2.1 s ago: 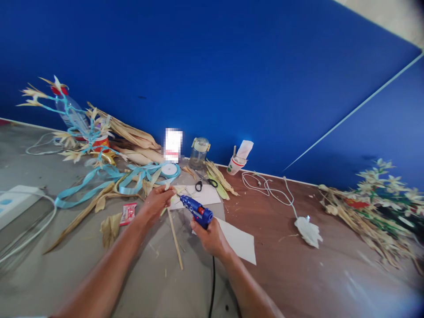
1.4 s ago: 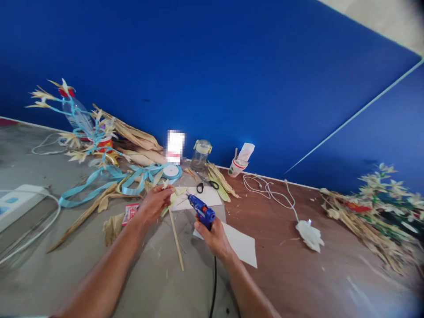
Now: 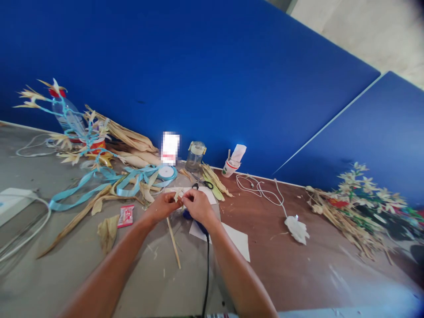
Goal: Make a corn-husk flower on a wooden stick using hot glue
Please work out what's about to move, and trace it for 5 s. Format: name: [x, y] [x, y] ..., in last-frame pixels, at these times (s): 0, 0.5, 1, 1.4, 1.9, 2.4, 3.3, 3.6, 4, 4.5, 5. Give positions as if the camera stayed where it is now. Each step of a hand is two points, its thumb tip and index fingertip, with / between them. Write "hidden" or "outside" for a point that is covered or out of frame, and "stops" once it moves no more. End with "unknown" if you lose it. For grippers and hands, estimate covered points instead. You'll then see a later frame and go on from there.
small corn-husk flower: [178, 197] [181, 192] [182, 192] [180, 191] [181, 190] [180, 190] [182, 190] [182, 190] [179, 189] [173, 185] [176, 187]
left hand: [187, 204]/[184, 205] [183, 198]/[187, 194] [183, 196]/[182, 194] [180, 192]/[177, 191] [178, 190]/[176, 190] [177, 191]/[175, 190] [179, 193]/[177, 192] [180, 192]/[177, 191] [177, 190]/[174, 190] [174, 189]/[169, 188] [177, 190]/[173, 189]
right hand: [185, 198]/[183, 202] [195, 187]/[194, 190] [197, 184]/[195, 186] [200, 181]/[198, 184] [192, 185]/[190, 187] [191, 187]/[188, 188] [191, 186]/[188, 188] [190, 186]/[187, 188] [189, 186]/[188, 187] [180, 195]/[173, 188] [180, 193]/[178, 194]

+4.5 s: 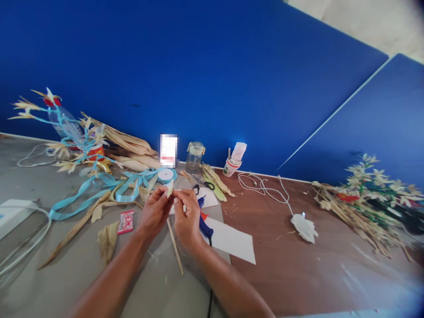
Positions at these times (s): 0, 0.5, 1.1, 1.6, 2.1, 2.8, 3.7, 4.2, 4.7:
small corn-husk flower: [171, 190] [174, 191] [177, 192] [176, 191] [177, 192] [178, 193] [182, 200] [183, 201] [181, 197]
left hand: [172, 193]/[167, 192] [174, 195]/[170, 194] [176, 196]/[174, 195] [173, 194]/[171, 193] [177, 194]/[177, 193] [177, 193]/[177, 197] [184, 198]/[181, 207] [184, 203]/[185, 207] [181, 197]/[182, 201]
right hand: [178, 199]/[171, 192] [178, 197]/[176, 199] [182, 197]/[178, 198] [186, 193]/[184, 192] [176, 195]/[177, 194] [179, 196]/[177, 194] [187, 201]/[182, 202] [181, 204]/[183, 202] [182, 202]/[180, 197]

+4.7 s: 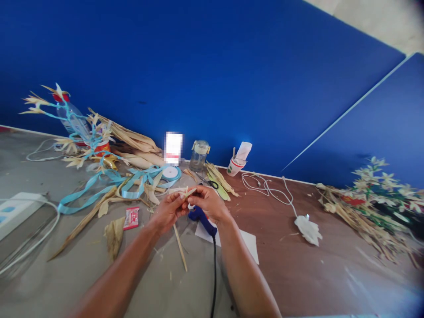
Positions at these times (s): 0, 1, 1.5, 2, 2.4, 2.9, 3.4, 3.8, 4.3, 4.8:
left hand: [187, 195]/[188, 199] [186, 196]/[186, 202] [184, 196]/[182, 202] [185, 194]/[183, 190] [181, 192]/[180, 191] [182, 193]/[180, 192] [184, 195]/[183, 192] [185, 195]/[184, 194] [182, 194]/[183, 195] [186, 196]/[187, 197]
right hand: [188, 200]/[186, 195] [186, 196]/[187, 197] [186, 197]/[184, 196] [192, 191]/[188, 192] [187, 194]/[183, 194] [185, 193]/[185, 194] [183, 194]/[186, 196] [185, 193]/[187, 195] [189, 193]/[189, 192] [193, 182]/[188, 190]

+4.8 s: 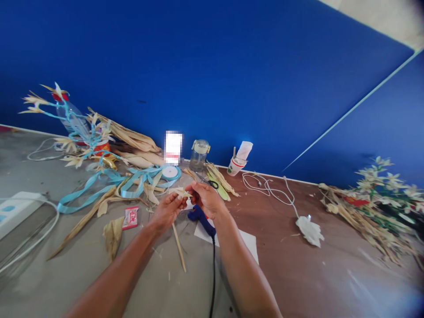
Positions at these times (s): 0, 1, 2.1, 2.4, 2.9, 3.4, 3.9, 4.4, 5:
left hand: [185, 196]/[185, 197] [187, 200]/[188, 202] [179, 191]/[180, 195] [179, 191]/[182, 196] [181, 192]/[174, 199] [180, 190]/[177, 190] [181, 192]/[178, 191] [183, 194]/[180, 194] [178, 192]/[176, 191]
right hand: [191, 182]/[187, 190] [189, 190]/[193, 192] [187, 186]/[188, 190] [183, 189]/[181, 191] [187, 188]/[183, 189] [181, 190]/[182, 193] [184, 189]/[186, 191] [183, 188]/[188, 193] [186, 187]/[189, 188]

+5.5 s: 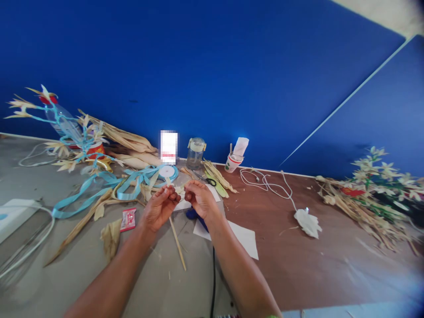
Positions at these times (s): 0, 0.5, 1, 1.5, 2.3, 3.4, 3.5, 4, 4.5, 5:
left hand: [171, 190]/[170, 188] [174, 190]/[171, 190] [178, 191]/[178, 189] [179, 191]/[176, 194] [179, 192]/[175, 195] [178, 191]/[173, 196] [180, 192]/[175, 196] [178, 190]/[176, 194] [180, 192]/[177, 197] [177, 191]/[171, 194]
right hand: [185, 186]/[187, 187] [194, 185]/[196, 187] [181, 195]/[184, 199] [179, 196]/[184, 201] [179, 198]/[181, 201] [179, 198]/[181, 200] [178, 198]/[181, 200] [179, 194]/[178, 199] stops

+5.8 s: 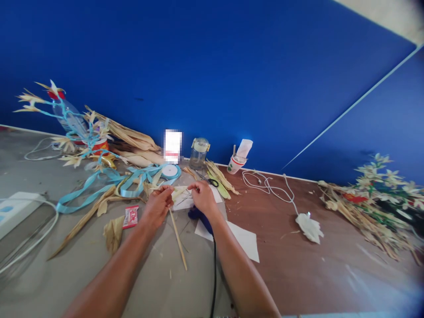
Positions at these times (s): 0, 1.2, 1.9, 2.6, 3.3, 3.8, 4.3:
blue hot glue gun: [199, 214] [200, 210] [213, 198] [205, 208] stops
right hand: [194, 190]/[189, 187] [202, 226]/[207, 210] [208, 208]/[204, 200] [197, 216]/[199, 222] [195, 217]/[204, 225] stops

